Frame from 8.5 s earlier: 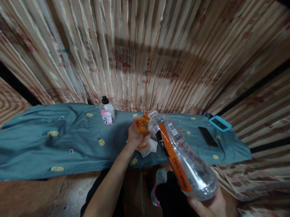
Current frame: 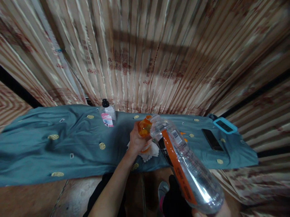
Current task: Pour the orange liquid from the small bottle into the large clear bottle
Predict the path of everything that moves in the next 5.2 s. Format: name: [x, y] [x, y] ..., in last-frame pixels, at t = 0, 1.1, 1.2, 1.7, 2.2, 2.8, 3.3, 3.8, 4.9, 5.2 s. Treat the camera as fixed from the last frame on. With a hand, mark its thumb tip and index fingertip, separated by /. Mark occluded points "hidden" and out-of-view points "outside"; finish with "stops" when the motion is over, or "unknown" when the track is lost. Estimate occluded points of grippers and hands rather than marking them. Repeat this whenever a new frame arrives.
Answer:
large clear bottle with orange label: [186, 164] [185, 157] [186, 157] [187, 158] [188, 162] [192, 166] [192, 165] [191, 165] stops
left hand: [152, 134]/[143, 124] [151, 134]/[143, 125] [151, 134]/[143, 125] [152, 135]/[144, 124] [153, 136]/[145, 125] [151, 136]/[145, 125] [151, 135]/[144, 125] [151, 135]/[145, 125] [151, 129]/[147, 121] [151, 127]/[147, 121]
right hand: [192, 200]/[202, 174] [199, 198]/[201, 172] [201, 197]/[201, 169] [201, 200]/[204, 170] [197, 205]/[204, 171] [205, 213]/[209, 170] outside/[209, 170] outside/[208, 169] [199, 216]/[208, 170] [200, 216]/[209, 170]

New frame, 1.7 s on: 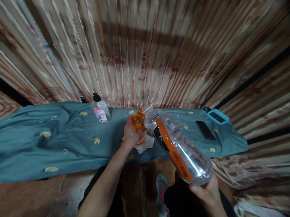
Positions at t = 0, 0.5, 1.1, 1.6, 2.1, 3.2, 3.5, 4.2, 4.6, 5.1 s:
large clear bottle with orange label: [178, 146] [179, 150] [181, 152] [181, 151] [180, 151] [179, 151] stops
left hand: [145, 127]/[136, 117] [146, 128]/[138, 118] [144, 128]/[137, 118] [144, 128]/[137, 118] [144, 127]/[137, 118] [143, 121]/[139, 114] [143, 119]/[139, 114] [146, 121]/[141, 112] stops
right hand: [190, 182]/[194, 156] [185, 187]/[194, 157] [190, 191]/[197, 155] [192, 196]/[197, 155] [190, 197]/[196, 154] [185, 195]/[196, 155] [186, 194]/[196, 155] [182, 191]/[195, 156] [184, 190]/[194, 154] [179, 192]/[196, 155]

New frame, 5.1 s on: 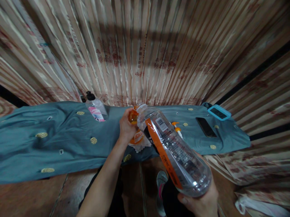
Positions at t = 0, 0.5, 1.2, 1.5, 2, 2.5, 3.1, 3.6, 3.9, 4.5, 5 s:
right hand: [175, 194]/[193, 154] [174, 195]/[192, 153] [174, 193]/[191, 152] [176, 194]/[193, 152] [176, 193]/[193, 152] [178, 191]/[193, 152] [178, 191]/[193, 152] [178, 188]/[194, 152] [179, 187]/[194, 153] [179, 185]/[196, 152] [176, 193]/[195, 152]

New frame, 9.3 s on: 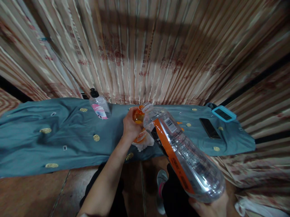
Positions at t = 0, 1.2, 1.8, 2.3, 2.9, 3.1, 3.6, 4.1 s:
right hand: [186, 195]/[204, 155] [184, 192]/[205, 155] [184, 193]/[205, 156] [191, 189]/[207, 154] [187, 193]/[207, 155] [185, 191]/[205, 155] [184, 193]/[204, 155] [185, 189]/[204, 154]

